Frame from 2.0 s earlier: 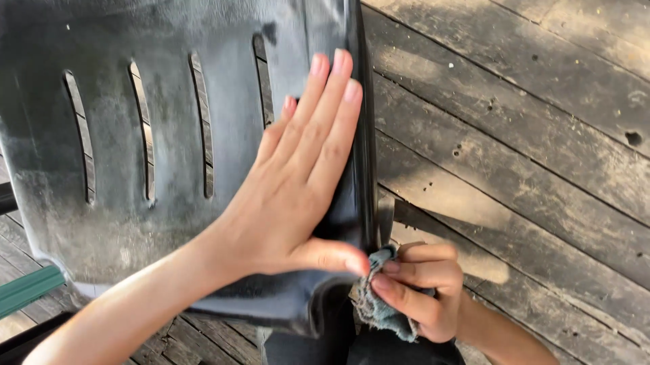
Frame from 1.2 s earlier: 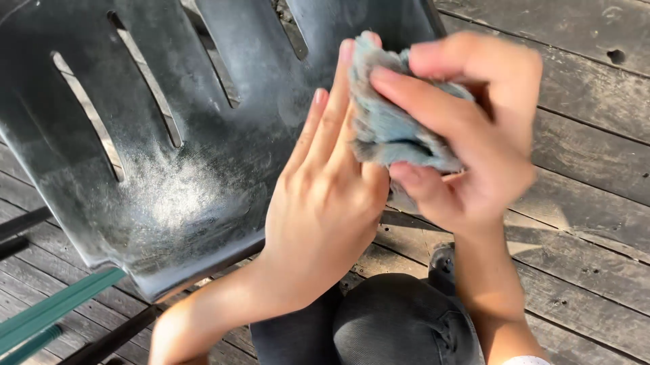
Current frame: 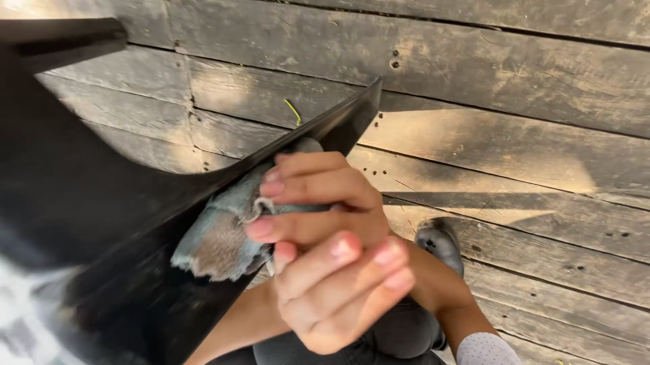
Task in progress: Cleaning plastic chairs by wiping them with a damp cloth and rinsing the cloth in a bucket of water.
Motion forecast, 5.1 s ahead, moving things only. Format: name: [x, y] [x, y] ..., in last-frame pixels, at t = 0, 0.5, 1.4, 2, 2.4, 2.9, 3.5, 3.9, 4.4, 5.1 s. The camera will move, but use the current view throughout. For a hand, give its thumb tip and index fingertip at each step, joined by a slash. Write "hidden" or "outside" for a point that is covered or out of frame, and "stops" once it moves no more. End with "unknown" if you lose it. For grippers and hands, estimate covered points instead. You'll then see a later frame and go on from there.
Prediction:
black plastic chair: [81, 233] [81, 233] [81, 233] [48, 199] [0, 157] outside [35, 154] [70, 173] [123, 135] [159, 92]
blue-grey cloth: [229, 228] [309, 168] [299, 167] [315, 274] [422, 121] [357, 118] [257, 301] [235, 307] outside outside
left hand: [372, 223]/[389, 189] [399, 200]/[410, 151] [377, 248]/[408, 214] [150, 345]/[134, 341] unknown
right hand: [268, 233]/[261, 214] [333, 157]/[339, 141] [381, 206]/[354, 158] [290, 271]/[321, 277] [376, 197]/[538, 15] [327, 163]/[397, 92] [276, 293]/[258, 289] [243, 304]/[231, 312] outside outside

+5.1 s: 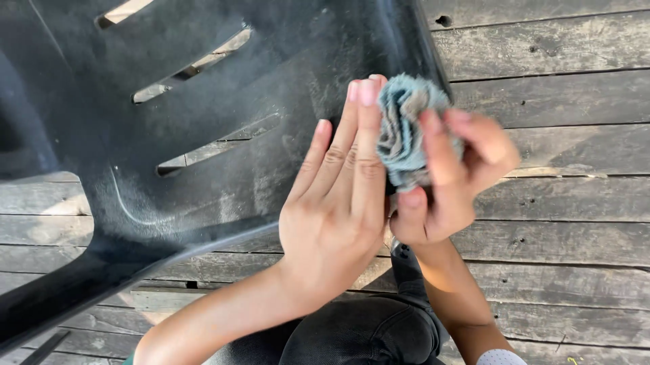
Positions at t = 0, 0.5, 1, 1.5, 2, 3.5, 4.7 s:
black plastic chair: [193, 112] [185, 90] [185, 90] [185, 90] [185, 90] [189, 103] [297, 86]
blue-grey cloth: [408, 130] [435, 119] [439, 105] [415, 122] [418, 125] [396, 182] [403, 211]
left hand: [375, 162]/[372, 102] [423, 133]/[434, 46] [535, 127]/[599, 57] [479, 142]/[513, 99] [466, 138]/[483, 106] [338, 158]/[377, 108] outside/[598, 77]
right hand: [406, 167]/[439, 120] [420, 133]/[438, 113] [478, 113]/[463, 121] [419, 133]/[427, 125] [416, 136]/[424, 131] [379, 201]/[422, 166] [391, 233]/[412, 226]

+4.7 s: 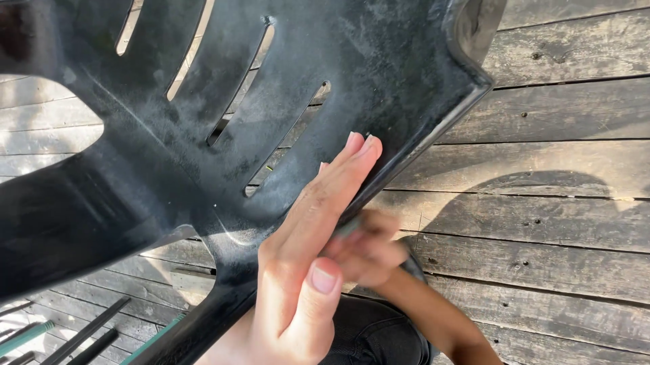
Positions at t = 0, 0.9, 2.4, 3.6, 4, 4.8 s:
black plastic chair: [234, 122] [147, 124] outside outside outside outside
blue-grey cloth: [348, 227] [145, 320] hidden hidden hidden hidden
left hand: [316, 261]/[355, 150] outside/[220, 214] outside unknown
right hand: [335, 247]/[355, 242] [171, 349]/[138, 266] unknown

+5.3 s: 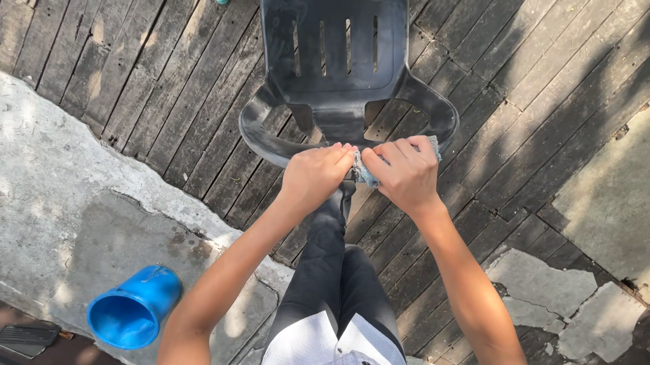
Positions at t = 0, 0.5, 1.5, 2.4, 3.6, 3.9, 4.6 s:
black plastic chair: [340, 71] outside [337, 18] outside outside stops
blue-grey cloth: [366, 169] outside [410, 70] outside outside [408, 18] outside
left hand: [346, 164]/[351, 151] outside [385, 82]/[380, 62] outside outside [403, 45]/[383, 40] outside
right hand: [375, 160]/[367, 153] outside [407, 68]/[399, 55] outside outside [408, 24]/outside outside

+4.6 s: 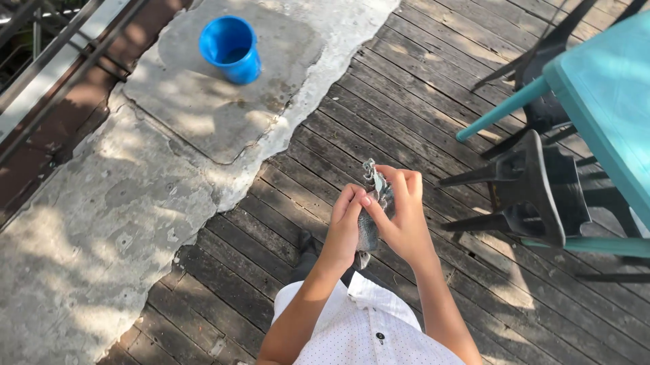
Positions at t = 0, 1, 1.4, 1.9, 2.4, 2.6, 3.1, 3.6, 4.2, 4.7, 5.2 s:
blue-grey cloth: [373, 208] [186, 208] [174, 148] [173, 12] outside outside outside outside [215, 19] [232, 43] [252, 91]
left hand: [361, 194]/[366, 202] [180, 190]/[187, 190] [190, 158]/[167, 136] [172, 22]/[145, 18] outside outside outside outside [211, 24]/[214, 25] [229, 50]/[232, 51] [247, 89]/[249, 90]
right hand: [365, 200]/[379, 169] [171, 200]/[187, 187] [173, 133]/[182, 129] outside outside outside outside outside [218, 18]/[218, 13] [238, 46]/[236, 37] [256, 93]/[257, 93]

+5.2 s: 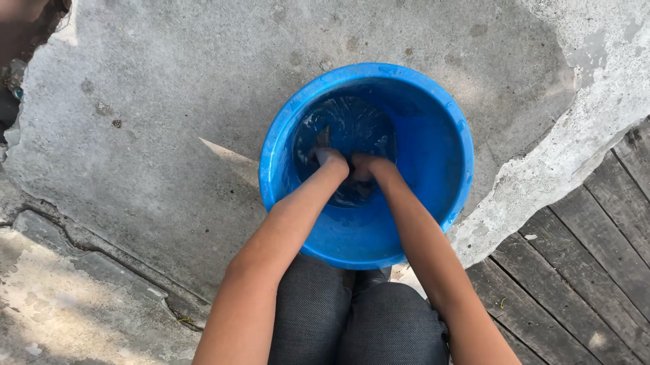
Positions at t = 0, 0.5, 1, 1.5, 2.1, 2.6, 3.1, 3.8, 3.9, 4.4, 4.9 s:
blue-grey cloth: [345, 167] [383, 142] [383, 186] [376, 195] [405, 186] [372, 149] [356, 169] [402, 171] [390, 173] [366, 172] [385, 206]
left hand: [338, 167]/[336, 160] [324, 124]/[338, 120] [374, 158]/[389, 189] [365, 201]/[370, 167] [369, 196]/[364, 172] [328, 142]/[329, 138] [350, 172]/[349, 156] [354, 174]/[355, 170] [367, 147]/[384, 146] [355, 147]/[381, 149] [348, 216]/[364, 177]
right hand: [353, 174]/[352, 164] [437, 129]/[420, 140] [405, 84]/[408, 116] [365, 224]/[367, 177] [402, 226]/[436, 163] [390, 150]/[402, 139] [369, 176]/[363, 172] [431, 182]/[426, 186] [437, 162]/[423, 178] [386, 107]/[397, 137] [407, 215]/[401, 187]

